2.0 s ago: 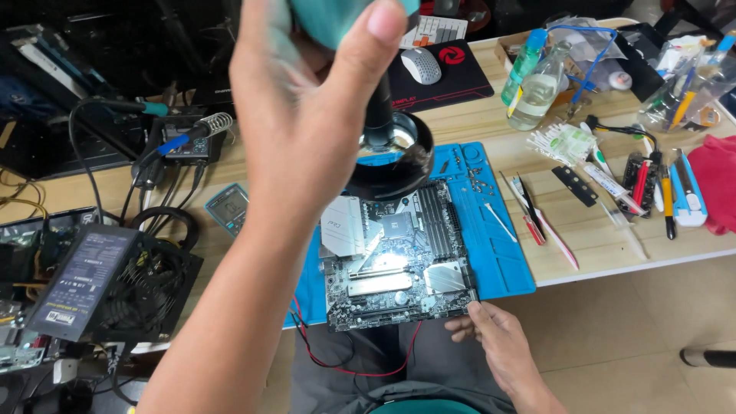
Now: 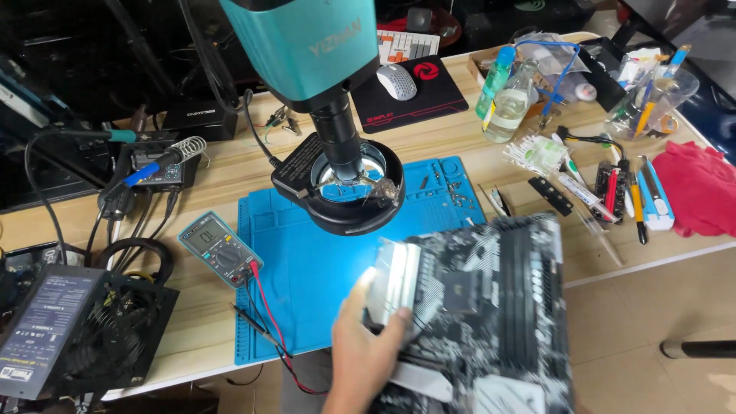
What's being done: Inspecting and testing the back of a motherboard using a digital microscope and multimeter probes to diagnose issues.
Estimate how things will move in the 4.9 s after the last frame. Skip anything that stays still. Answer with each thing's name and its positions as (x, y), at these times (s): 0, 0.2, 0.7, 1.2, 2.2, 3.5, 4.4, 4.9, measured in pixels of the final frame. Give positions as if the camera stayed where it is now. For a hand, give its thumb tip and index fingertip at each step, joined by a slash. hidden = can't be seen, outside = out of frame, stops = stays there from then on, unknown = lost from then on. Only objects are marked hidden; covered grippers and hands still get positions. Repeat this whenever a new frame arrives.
black motherboard: (477, 322) (502, 320) (462, 338) (414, 351) (353, 284) (355, 273) stops
left hand: (403, 310)/(370, 272) (432, 334)/(406, 295) (461, 347)/(450, 311) unknown

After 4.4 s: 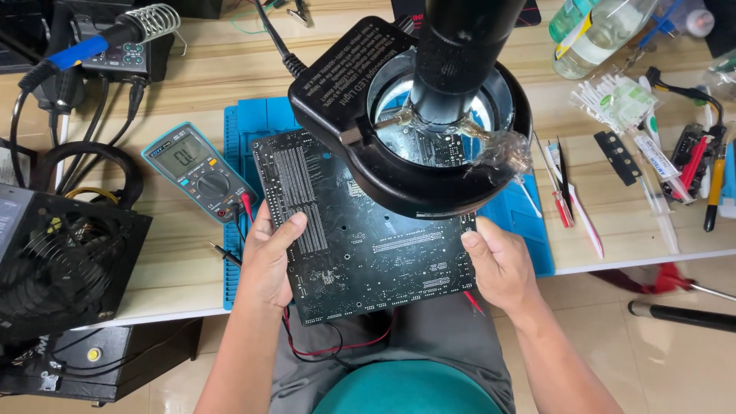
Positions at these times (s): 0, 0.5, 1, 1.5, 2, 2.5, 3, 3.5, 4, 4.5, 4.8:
black motherboard: (368, 219) (371, 214) (391, 212) (393, 201) (398, 196) (394, 200) (394, 200) (397, 201) (392, 204) (378, 215) (373, 212)
left hand: (303, 215)/(291, 192) (305, 219)/(288, 188) (313, 219)/(311, 185) (315, 229)/(303, 180) (337, 243)/(290, 173) (336, 242)/(285, 175) (348, 248)/(284, 175) (341, 247)/(288, 176) (324, 240)/(285, 175) (324, 234)/(278, 192) (322, 234)/(275, 192)
right hand: (472, 232)/(481, 260) (469, 230)/(483, 254) (488, 218)/(511, 246) (492, 219)/(512, 247) (497, 217)/(492, 224) (490, 218)/(496, 252) (489, 222)/(500, 259) (492, 220)/(501, 256) (485, 226)/(496, 255) (474, 239)/(497, 258) (472, 240)/(498, 259)

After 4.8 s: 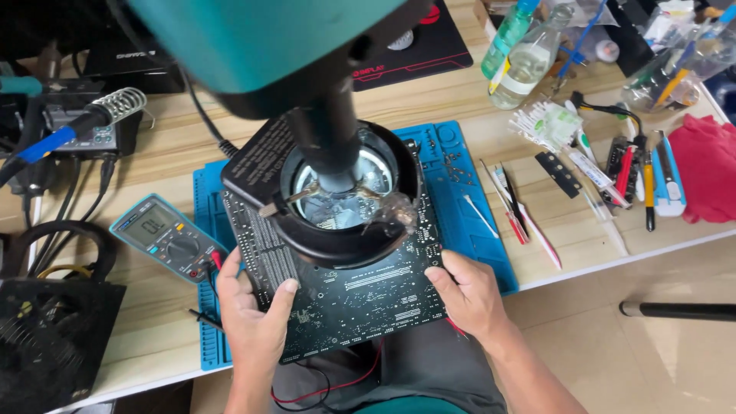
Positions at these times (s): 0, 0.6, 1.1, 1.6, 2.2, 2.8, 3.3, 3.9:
left hand: (289, 282)/(242, 248) (286, 288)/(227, 257) (289, 290)/(225, 260) (288, 287)/(229, 258) stops
right hand: (432, 270)/(460, 285) (423, 275)/(452, 290) (421, 270)/(445, 285) (392, 271)/(411, 224) (388, 261)/(397, 222) (376, 283)/(384, 239) (423, 242)/(421, 230) (417, 239)/(413, 228)

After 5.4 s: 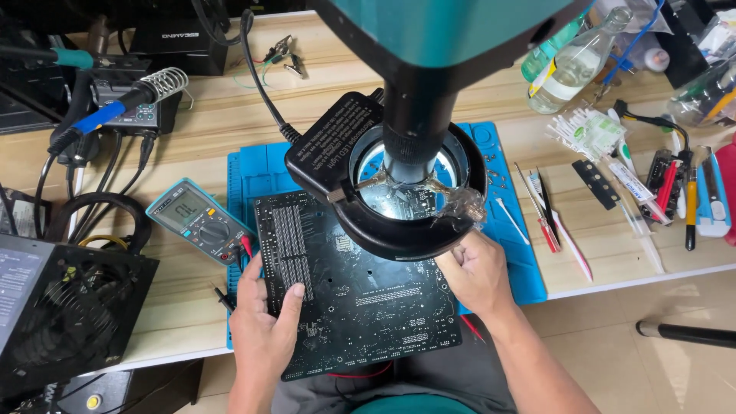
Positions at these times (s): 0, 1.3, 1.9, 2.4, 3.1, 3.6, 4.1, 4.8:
black motherboard: (357, 276) (355, 275) (357, 272) (361, 272) (369, 271) (371, 272) (370, 276) (379, 283)
right hand: (436, 243)/(470, 265) (408, 298)/(401, 242) (412, 285)/(408, 246) (420, 261)/(422, 236) (433, 255)/(432, 240) (429, 258)/(431, 230) (433, 256)/(444, 227) (431, 258)/(436, 225)

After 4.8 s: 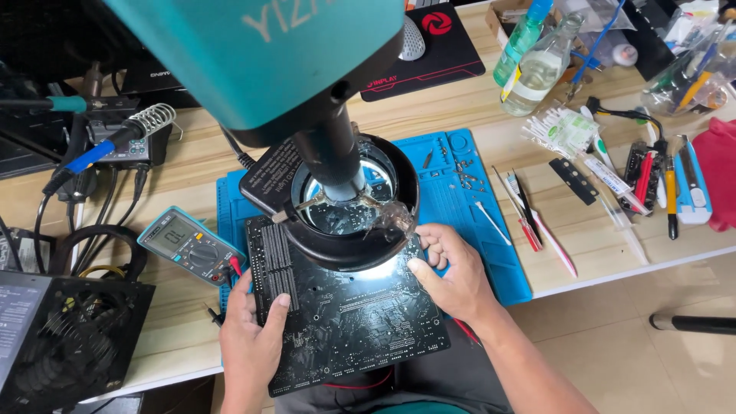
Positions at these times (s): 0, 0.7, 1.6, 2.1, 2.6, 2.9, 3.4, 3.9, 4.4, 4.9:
black motherboard: (347, 293) (330, 306) (322, 314) (314, 321) (304, 318) (304, 318) (342, 293) (341, 293) (340, 295) (327, 313)
teal digital microscope with ring light: (322, 127) (322, 127) (322, 127) (322, 127) (347, 113) (319, 134) stops
teal digital multimeter: (192, 246) (192, 246) (192, 246) (192, 246) (192, 246) (190, 243) (169, 215) (157, 224) stops
left hand: (283, 298)/(252, 270) (279, 300)/(250, 270) (278, 301)/(250, 273) (275, 300)/(248, 271) (244, 293)/(245, 286) (212, 262)/(160, 249) (183, 216)/(159, 199) (204, 265)/(146, 247) (269, 318)/(236, 284) (269, 335)/(229, 304)
right hand: (414, 265)/(418, 233) (417, 261)/(418, 238) (419, 255)/(418, 239) (373, 226)/(399, 129) (341, 200)/(369, 113) (434, 284)/(461, 221) (411, 301)/(424, 247) (412, 301)/(421, 252) (411, 292)/(416, 254) (399, 303)/(396, 274)

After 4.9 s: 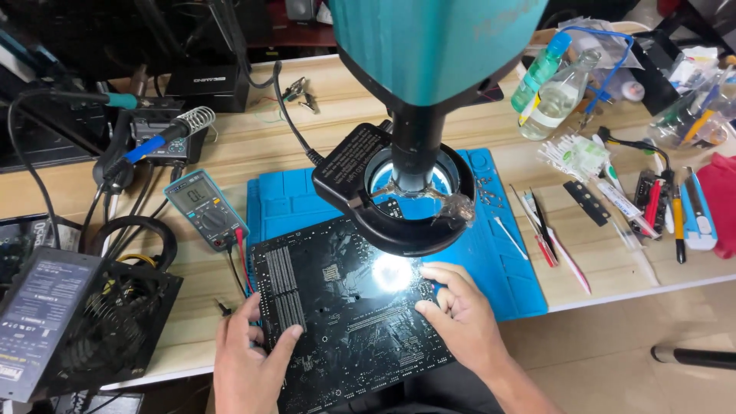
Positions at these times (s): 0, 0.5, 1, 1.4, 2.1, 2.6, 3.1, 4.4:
right hand: (422, 304)/(420, 276) (518, 242)/(508, 211) (393, 182)/(417, 126) (401, 170)/(412, 126) (395, 175)/(419, 131) (396, 173)/(413, 144) (394, 172)/(419, 142) (424, 277)/(439, 289)

